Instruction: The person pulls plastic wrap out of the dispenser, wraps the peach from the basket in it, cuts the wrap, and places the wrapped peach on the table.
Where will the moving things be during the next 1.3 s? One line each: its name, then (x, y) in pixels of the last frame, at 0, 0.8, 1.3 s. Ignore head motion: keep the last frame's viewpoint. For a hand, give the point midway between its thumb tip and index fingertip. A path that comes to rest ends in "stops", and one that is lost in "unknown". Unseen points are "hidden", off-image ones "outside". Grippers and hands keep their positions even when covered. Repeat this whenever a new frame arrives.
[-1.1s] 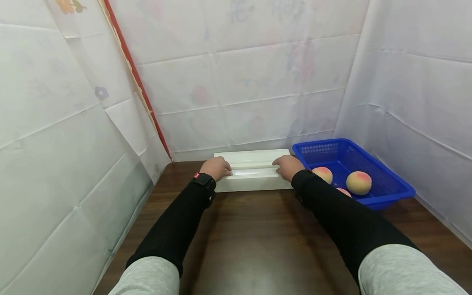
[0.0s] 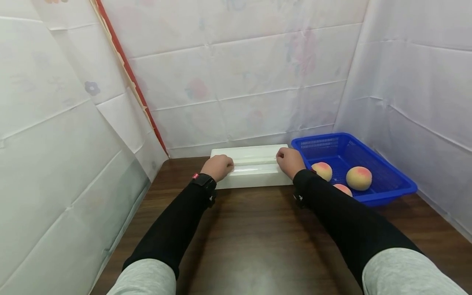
left hand: (226, 168) (215, 169) (214, 163)

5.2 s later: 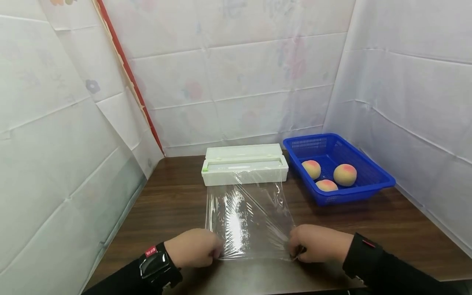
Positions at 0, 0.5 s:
left hand: (204, 261) (209, 205)
right hand: (292, 260) (286, 201)

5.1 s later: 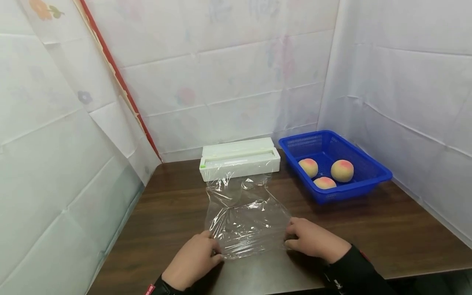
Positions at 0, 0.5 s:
left hand: (216, 261) (220, 243)
right hand: (279, 248) (292, 221)

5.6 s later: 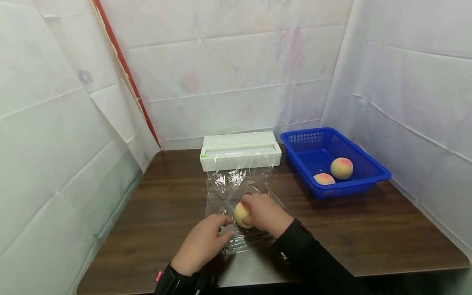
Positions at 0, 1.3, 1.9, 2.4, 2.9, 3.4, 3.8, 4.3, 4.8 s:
clear plastic wrap: (238, 206) (244, 210) (245, 211) (245, 211) (245, 210) (246, 209) (245, 208) (246, 203) (245, 198)
left hand: (228, 231) (215, 256) (203, 257) (203, 256) (204, 251) (206, 250) (208, 251) (205, 240) (203, 215)
right hand: (238, 217) (271, 251) (282, 257) (283, 254) (283, 248) (283, 249) (281, 240) (283, 232) (278, 215)

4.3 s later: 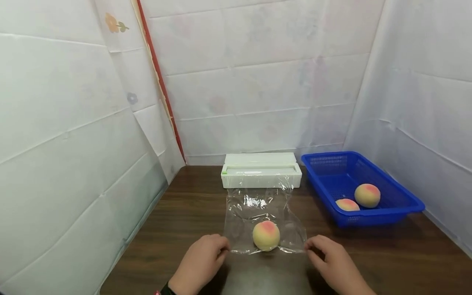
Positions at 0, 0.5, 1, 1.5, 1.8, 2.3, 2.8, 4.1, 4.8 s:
clear plastic wrap: (263, 221) (262, 215) (261, 213) (259, 211) (259, 213) (260, 215) (259, 212) (260, 200) (261, 198)
yellow-pink peach: (266, 235) (266, 235) (263, 227) (260, 222) (261, 225) (266, 235) (266, 235) (263, 217) (263, 217)
left hand: (221, 254) (221, 229) (219, 219) (220, 222) (224, 223) (220, 220) (242, 242) (254, 221) (253, 217)
right hand: (300, 254) (295, 236) (292, 222) (288, 223) (287, 225) (288, 217) (271, 259) (256, 221) (260, 218)

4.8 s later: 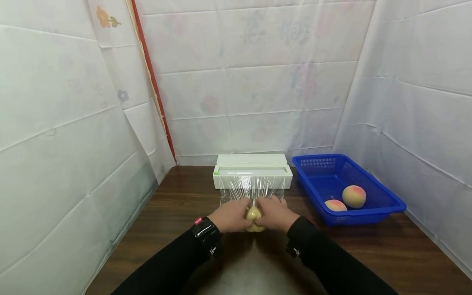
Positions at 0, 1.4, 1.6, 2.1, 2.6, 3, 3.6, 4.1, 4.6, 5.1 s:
clear plastic wrap: (254, 199) (256, 193) (257, 195) (254, 194) (254, 187) (253, 184) (253, 182) (236, 178) stops
yellow-pink peach: (255, 218) (257, 208) (257, 206) (254, 199) (254, 192) (254, 190) (255, 188) (254, 192) hidden hidden
left hand: (245, 218) (247, 205) (248, 208) (246, 202) (247, 194) (246, 192) (247, 191) (237, 176) (216, 171) (213, 176)
right hand: (252, 219) (254, 205) (250, 211) (250, 203) (250, 194) (251, 192) (253, 191) (249, 178) (219, 173) (212, 169)

